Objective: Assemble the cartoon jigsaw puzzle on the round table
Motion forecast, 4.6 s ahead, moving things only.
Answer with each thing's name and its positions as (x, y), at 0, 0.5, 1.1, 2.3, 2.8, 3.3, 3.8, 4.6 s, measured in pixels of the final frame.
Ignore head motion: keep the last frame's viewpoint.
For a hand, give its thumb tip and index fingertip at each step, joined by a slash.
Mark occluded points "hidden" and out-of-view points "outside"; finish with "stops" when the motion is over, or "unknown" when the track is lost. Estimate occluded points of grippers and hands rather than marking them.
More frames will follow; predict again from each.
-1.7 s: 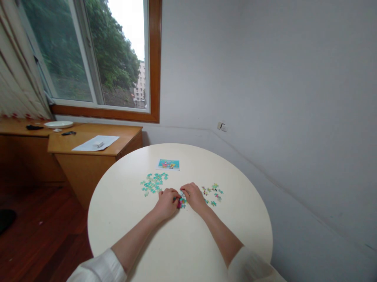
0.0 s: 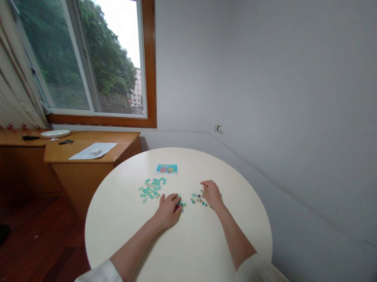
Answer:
turquoise and green jigsaw piece: (194, 196) (193, 195) (194, 195) (191, 192) (191, 189) (189, 190) (188, 190) (181, 196)
left hand: (180, 207)/(183, 200) (178, 206)/(182, 198) (178, 206)/(182, 199) (178, 206)/(182, 199) (175, 206)/(181, 199) (172, 198)/(178, 197) (170, 198)/(177, 197) (176, 197)/(178, 197)
right hand: (206, 186)/(199, 185) (193, 195)/(194, 193) (194, 196)/(194, 194) (191, 195)/(190, 193) (193, 189)/(188, 187) (192, 190)/(186, 188) (187, 192)/(186, 190) (180, 197)/(179, 193)

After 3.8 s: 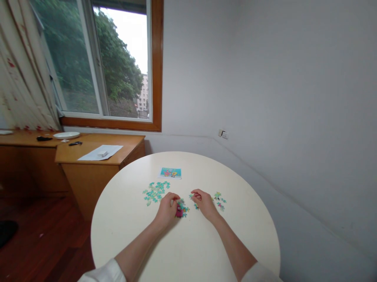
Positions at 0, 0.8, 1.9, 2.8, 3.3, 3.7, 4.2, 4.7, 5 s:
turquoise and green jigsaw piece: (191, 195) (184, 200) (184, 200) (183, 198) (183, 199) (183, 198) (187, 198) stops
left hand: (173, 202)/(180, 201) (179, 202)/(181, 202) (179, 202)/(182, 203) (178, 199)/(180, 203) (177, 200)/(179, 203) (178, 201)/(180, 203) (177, 202)/(181, 201) (175, 209)/(184, 206) (176, 210)/(184, 209)
right hand: (191, 197)/(190, 195) (184, 202)/(183, 198) (184, 201)/(185, 198) (184, 199)/(185, 198) (184, 200)/(185, 200) (184, 200)/(182, 196) (185, 200)/(186, 196) stops

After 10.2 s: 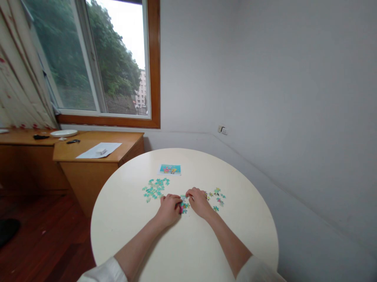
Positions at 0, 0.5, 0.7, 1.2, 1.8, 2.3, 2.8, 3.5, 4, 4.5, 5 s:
pale green multicolored jigsaw piece: (223, 196) (223, 196) (223, 196) (223, 196) (222, 196) (221, 193) (212, 186) (197, 190) (188, 194) (186, 197) (185, 197)
right hand: (191, 197)/(186, 197) (192, 197)/(186, 198) (191, 197)/(186, 198) (225, 189)/(222, 187) (222, 196)/(223, 197) (222, 193)/(219, 191) (213, 186)/(209, 184) (197, 190)/(194, 188) (189, 195)/(186, 193) (187, 198)/(184, 196) (186, 198)/(183, 197)

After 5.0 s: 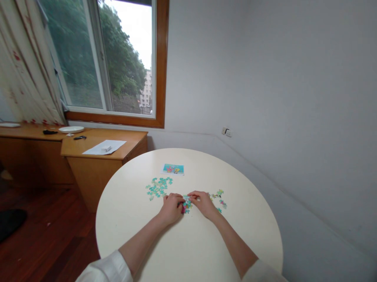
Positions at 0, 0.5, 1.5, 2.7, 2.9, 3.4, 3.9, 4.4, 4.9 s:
left hand: (180, 204)/(187, 204) (180, 204)/(187, 204) (180, 205)/(187, 204) (179, 205)/(187, 204) (179, 205)/(187, 203) (178, 200)/(185, 199) (174, 193)/(180, 192) (172, 192)/(176, 194) (171, 191)/(175, 193)
right hand: (189, 198)/(186, 197) (189, 199)/(186, 197) (189, 200)/(187, 200) (190, 200)/(188, 200) (190, 200)/(188, 199) (194, 196)/(192, 196) (200, 190)/(198, 191) (204, 187)/(202, 187) (209, 184)/(207, 183)

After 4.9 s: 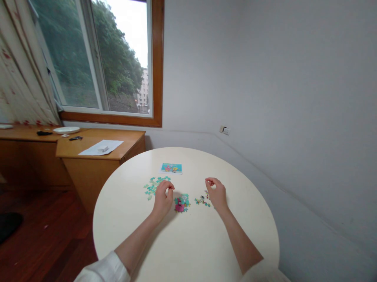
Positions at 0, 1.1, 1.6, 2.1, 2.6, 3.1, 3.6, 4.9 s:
left hand: (169, 190)/(173, 192) (170, 191)/(174, 191) (178, 201)/(184, 204) (177, 198)/(183, 199) (178, 198)/(183, 200) (179, 199)/(183, 200) (179, 199)/(183, 201) (173, 195)/(179, 195)
right hand: (207, 181)/(205, 181) (206, 182)/(205, 182) (200, 191)/(196, 190) (203, 189)/(198, 190) (223, 188)/(217, 186) (227, 189)/(221, 188) (225, 190)/(220, 189) (225, 191)/(220, 187)

